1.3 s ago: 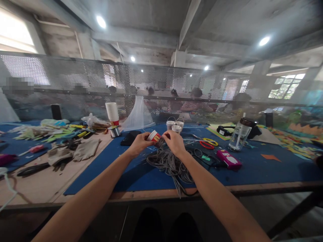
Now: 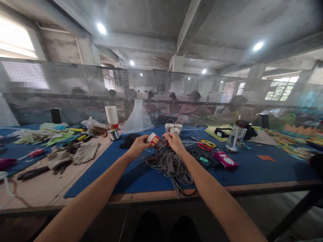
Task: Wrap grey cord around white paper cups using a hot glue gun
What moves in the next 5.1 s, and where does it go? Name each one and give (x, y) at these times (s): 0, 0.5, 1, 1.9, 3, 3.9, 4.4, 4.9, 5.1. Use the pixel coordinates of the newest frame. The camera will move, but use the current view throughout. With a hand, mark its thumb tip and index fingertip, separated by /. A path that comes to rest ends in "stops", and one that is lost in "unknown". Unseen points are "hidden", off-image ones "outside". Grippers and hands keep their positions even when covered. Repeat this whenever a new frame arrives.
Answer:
left hand: (155, 145)/(154, 140) (151, 138)/(152, 138) (149, 138)/(152, 137) (150, 137)/(152, 137) (149, 140)/(152, 138) (152, 143)/(153, 139) stops
right hand: (165, 134)/(162, 137) (163, 134)/(162, 137) (162, 137)/(160, 136) stops

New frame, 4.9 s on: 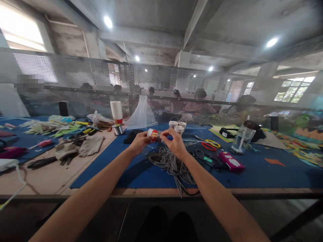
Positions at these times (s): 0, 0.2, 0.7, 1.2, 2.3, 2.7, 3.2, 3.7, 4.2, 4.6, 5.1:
red and white paper cup: (154, 135) (155, 136) (157, 137) (157, 137) (157, 137) (157, 137) (157, 137) (159, 138) (160, 139) (161, 140) (162, 141)
left hand: (156, 138)/(156, 134) (157, 138)/(157, 135) (158, 141)/(158, 136) (158, 142)/(159, 137) (159, 141)/(158, 137) (159, 141)/(158, 138) (159, 143)/(159, 139) (159, 144)/(160, 139) (160, 145)/(161, 140) (161, 146)/(162, 141) (161, 147)/(163, 142)

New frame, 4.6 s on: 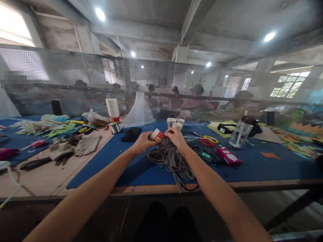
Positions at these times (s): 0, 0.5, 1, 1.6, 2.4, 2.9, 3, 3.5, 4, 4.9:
red and white paper cup: (159, 137) (160, 138) (159, 136) (156, 133) (154, 132) stops
blue hot glue gun: hidden hidden hidden hidden hidden (171, 138) (171, 138) (172, 138) (175, 127) (175, 123)
left hand: (159, 143)/(160, 138) (159, 145)/(161, 139) (158, 139)/(160, 137) (155, 134)/(158, 132) (153, 132)/(154, 131) (151, 130)/(152, 129) (151, 130)/(152, 129) (151, 130)/(152, 129) (149, 129)/(149, 129) (149, 129)/(151, 128)
right hand: (166, 133)/(166, 134) (166, 133)/(164, 134) (168, 130)/(164, 132) (162, 131)/(162, 130) (162, 133)/(161, 132) (176, 130)/(175, 131) (178, 134)/(179, 136) (174, 140)/(178, 143) (178, 129)/(176, 134) (172, 128)/(171, 129)

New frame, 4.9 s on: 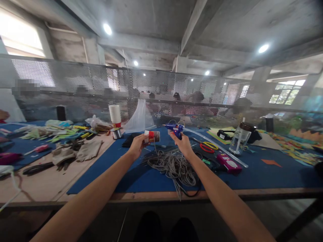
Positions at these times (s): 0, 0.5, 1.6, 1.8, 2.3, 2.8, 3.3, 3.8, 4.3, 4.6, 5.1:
blue hot glue gun: (175, 129) (168, 136) (168, 137) (168, 136) (168, 137) (168, 137) (167, 138) (167, 138) (167, 138) (167, 138) (169, 135)
right hand: (172, 134)/(171, 135) (165, 141)/(166, 141) (165, 141)/(167, 138) (165, 142)/(167, 138) (165, 142)/(168, 137) (165, 142)/(168, 137) (165, 143)/(167, 138) (165, 143)/(167, 139) (164, 143)/(167, 139) (165, 144)/(166, 139) (167, 140)/(169, 137)

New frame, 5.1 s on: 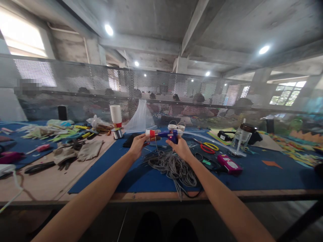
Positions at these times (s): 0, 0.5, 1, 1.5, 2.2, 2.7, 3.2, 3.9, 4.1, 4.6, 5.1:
red and white paper cup: (153, 136) (151, 137) (151, 137) (153, 137) (154, 135) (158, 139) (159, 141) stops
blue hot glue gun: (170, 136) (175, 135) (172, 143) (169, 144) hidden hidden hidden hidden hidden hidden hidden
left hand: (152, 135)/(152, 134) (150, 135)/(150, 134) (150, 135)/(150, 134) (152, 136)/(152, 135) (154, 136)/(154, 135) (158, 140)/(159, 140) (159, 142)/(161, 141) stops
right hand: (168, 140)/(170, 138) (174, 137)/(177, 143) (173, 143)/(176, 145) (173, 142)/(175, 142) (157, 145)/(158, 144) (164, 138)/(164, 139) stops

